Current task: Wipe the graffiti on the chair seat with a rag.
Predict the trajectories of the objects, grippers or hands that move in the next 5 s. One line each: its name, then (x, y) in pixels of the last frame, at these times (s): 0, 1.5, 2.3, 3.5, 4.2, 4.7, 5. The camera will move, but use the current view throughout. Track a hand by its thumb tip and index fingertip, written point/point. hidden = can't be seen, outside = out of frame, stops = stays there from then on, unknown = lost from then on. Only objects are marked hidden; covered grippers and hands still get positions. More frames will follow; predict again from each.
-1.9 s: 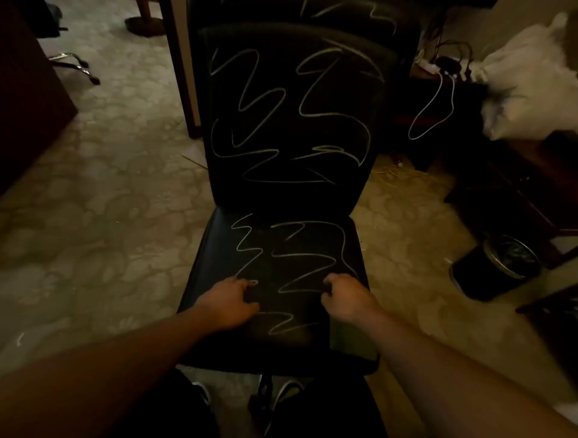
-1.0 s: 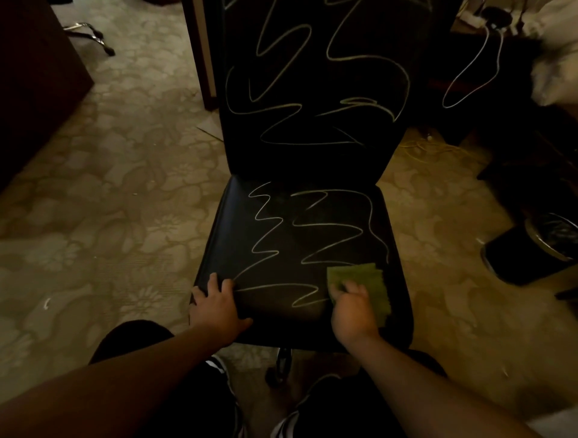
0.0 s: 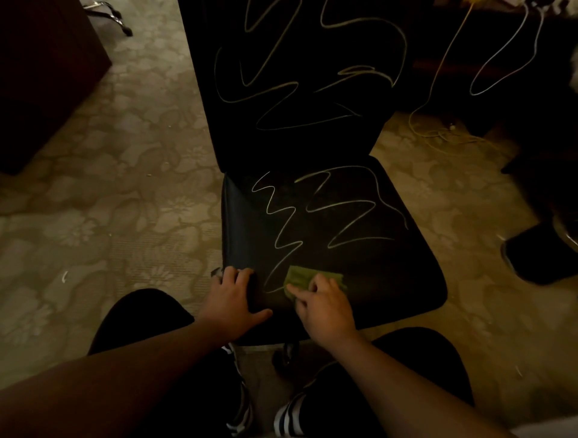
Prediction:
green rag: (315, 281) (340, 248) (305, 231) (294, 210) (282, 201) (273, 191) (240, 194)
black swivel chair with scribbles: (300, 167) (275, 177) (268, 176) (265, 171) (264, 170) (267, 166) (269, 164)
left hand: (273, 310)/(249, 267) (280, 291)/(262, 260) (270, 272)/(248, 242) (255, 252)/(231, 228) (255, 246)/(228, 223) (254, 241)/(227, 215) (254, 237)/(227, 211)
right hand: (297, 299)/(289, 281) (331, 263)/(317, 239) (293, 250)/(282, 229) (287, 227)/(275, 211) (276, 217)/(263, 201) (268, 206)/(256, 190) (246, 208)/(226, 205)

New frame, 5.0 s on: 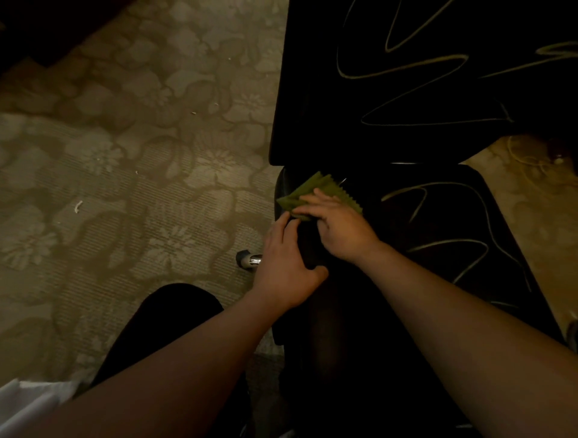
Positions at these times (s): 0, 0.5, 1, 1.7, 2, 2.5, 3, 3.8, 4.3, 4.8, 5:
green rag: (320, 195) (335, 207) (384, 258) (415, 326) (478, 349) (411, 330) (451, 348) (438, 343) (451, 340) (470, 323) (406, 302)
black swivel chair with scribbles: (379, 169) (382, 169) (387, 177) (405, 193) (428, 200) (450, 202) (477, 220) (507, 235) (516, 242) (524, 257) (527, 262)
left hand: (326, 265)/(297, 214) (339, 280)/(303, 222) (362, 319)/(340, 264) (381, 363)/(368, 305) (370, 362)/(360, 301) (358, 341)/(346, 282) (396, 349)/(390, 300) (394, 334)/(384, 289) (376, 322)/(371, 277) (377, 310)/(362, 265) (370, 308)/(357, 263)
right hand: (322, 216)/(296, 203) (338, 235)/(310, 218) (374, 286)/(354, 258) (394, 353)/(382, 310) (451, 369)/(446, 321) (390, 365)/(377, 321) (419, 373)/(417, 327) (415, 369)/(399, 330) (427, 366)/(414, 321) (443, 337)/(438, 298) (384, 326)/(366, 293)

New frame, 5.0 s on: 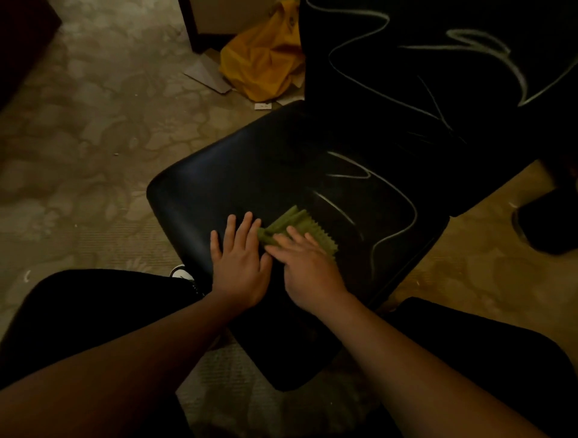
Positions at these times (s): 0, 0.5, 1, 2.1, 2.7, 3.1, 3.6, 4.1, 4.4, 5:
green rag: (299, 231) (289, 213) (356, 190) (378, 161) (363, 152) (351, 110) (373, 136) (400, 196) (399, 197) (408, 222)
black swivel chair with scribbles: (375, 160) (382, 172) (390, 183) (410, 192) (401, 182) (399, 169) (407, 181) (417, 201) stops
left hand: (269, 248)/(257, 217) (255, 227)/(253, 200) (267, 218)/(263, 192) (320, 195)/(310, 168) (330, 169)/(324, 145) (336, 169)/(321, 144) (340, 173)/(325, 146) (342, 176)/(330, 149) (377, 209)/(383, 184) (385, 216)/(384, 189)
right hand: (286, 257)/(265, 237) (284, 240)/(261, 219) (343, 210)/(329, 187) (375, 183)/(365, 161) (347, 168)/(338, 143) (342, 129)/(338, 107) (365, 156)/(363, 130) (392, 225)/(400, 190) (397, 223)/(398, 194) (397, 259)/(403, 222)

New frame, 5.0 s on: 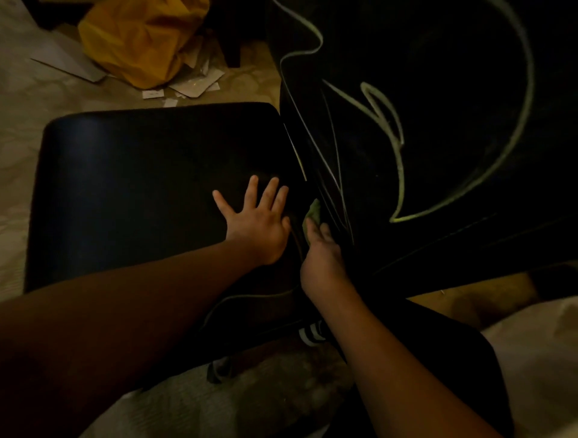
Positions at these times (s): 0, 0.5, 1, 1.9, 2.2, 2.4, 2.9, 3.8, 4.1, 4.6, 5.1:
green rag: (313, 217) (328, 254) (260, 240) (283, 191) (218, 249) (218, 260) (228, 299) (295, 229) (300, 215) (265, 237) (228, 282)
black swivel chair with scribbles: (321, 194) (320, 199) (304, 191) (306, 185) (303, 187) (302, 186) (297, 180) (288, 169) (280, 161) (283, 165) (260, 149)
left hand: (289, 215)/(284, 184) (289, 213)/(287, 185) (225, 218)/(235, 191) (206, 232)/(212, 201) (198, 240)/(204, 210) (193, 247)/(199, 214) (207, 248)/(203, 215) (214, 248)/(209, 214) (168, 251)/(163, 214) (167, 253)/(161, 215) (185, 259)/(170, 224)
right hand: (309, 258)/(309, 217) (325, 302)/(327, 249) (252, 284)/(237, 240) (285, 222)/(266, 196) (208, 279)/(203, 244) (212, 283)/(209, 268) (198, 336)/(197, 324) (295, 243)/(294, 229) (300, 231)/(299, 217) (259, 254)/(255, 240) (216, 307)/(216, 289)

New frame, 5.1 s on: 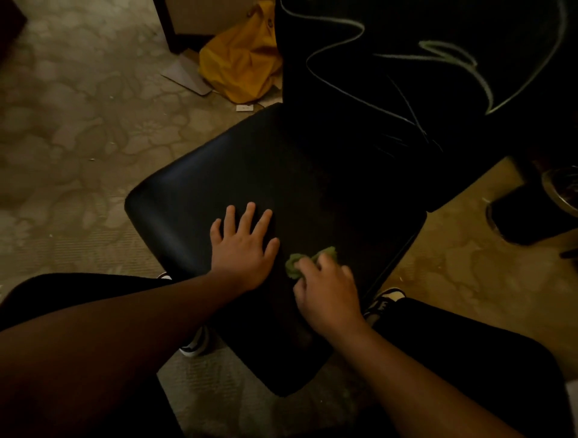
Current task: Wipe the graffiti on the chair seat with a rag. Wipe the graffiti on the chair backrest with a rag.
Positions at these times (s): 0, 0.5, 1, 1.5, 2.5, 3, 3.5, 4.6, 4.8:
green rag: (310, 261) (368, 219) (308, 265) (347, 236) outside outside hidden outside outside
black swivel chair with scribbles: (354, 155) (305, 140) (263, 142) (217, 154) (62, 167) (30, 121) (68, 123) (34, 73) (48, 83)
left hand: (277, 236)/(268, 207) (220, 232)/(213, 204) (253, 258)/(235, 228) (197, 251)/(189, 225) outside unknown
right hand: (298, 279)/(298, 265) (358, 233)/(360, 220) (300, 281)/(300, 266) (335, 246)/(341, 233) outside outside unknown

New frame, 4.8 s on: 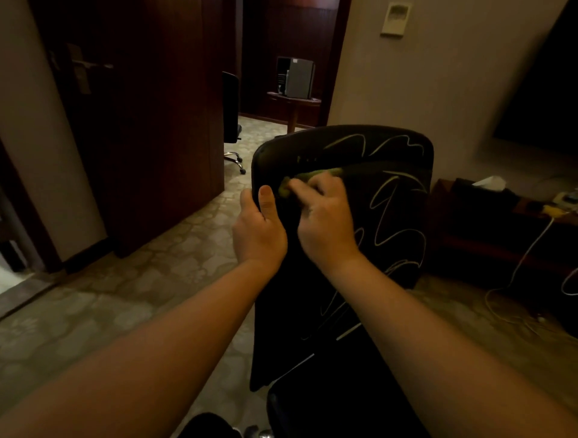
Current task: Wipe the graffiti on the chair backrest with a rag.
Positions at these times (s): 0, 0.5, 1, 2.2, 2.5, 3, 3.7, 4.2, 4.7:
green rag: (307, 180) (375, 164) (369, 180) (316, 296) (365, 211) (350, 250) (400, 142) (393, 139) (434, 145)
black swivel chair with scribbles: (336, 336) (344, 326) (358, 318) (365, 309) (377, 311) (384, 308) (397, 293) (399, 289) (397, 294)
left hand: (262, 185)/(265, 198) (268, 182)/(273, 199) (288, 212)/(294, 222) (302, 214)/(303, 218) (306, 217)/(309, 220) (318, 201)/(303, 186) (373, 153)/(375, 121) (370, 110)/(374, 122) (374, 135)/(375, 125)
right hand: (304, 193)/(293, 181) (382, 174)/(375, 161) (369, 196)/(360, 183) (312, 311)/(307, 303) (355, 221)/(352, 220) (348, 264)/(343, 260) (388, 154)/(383, 145) (376, 158)/(371, 155) (427, 161)/(416, 155)

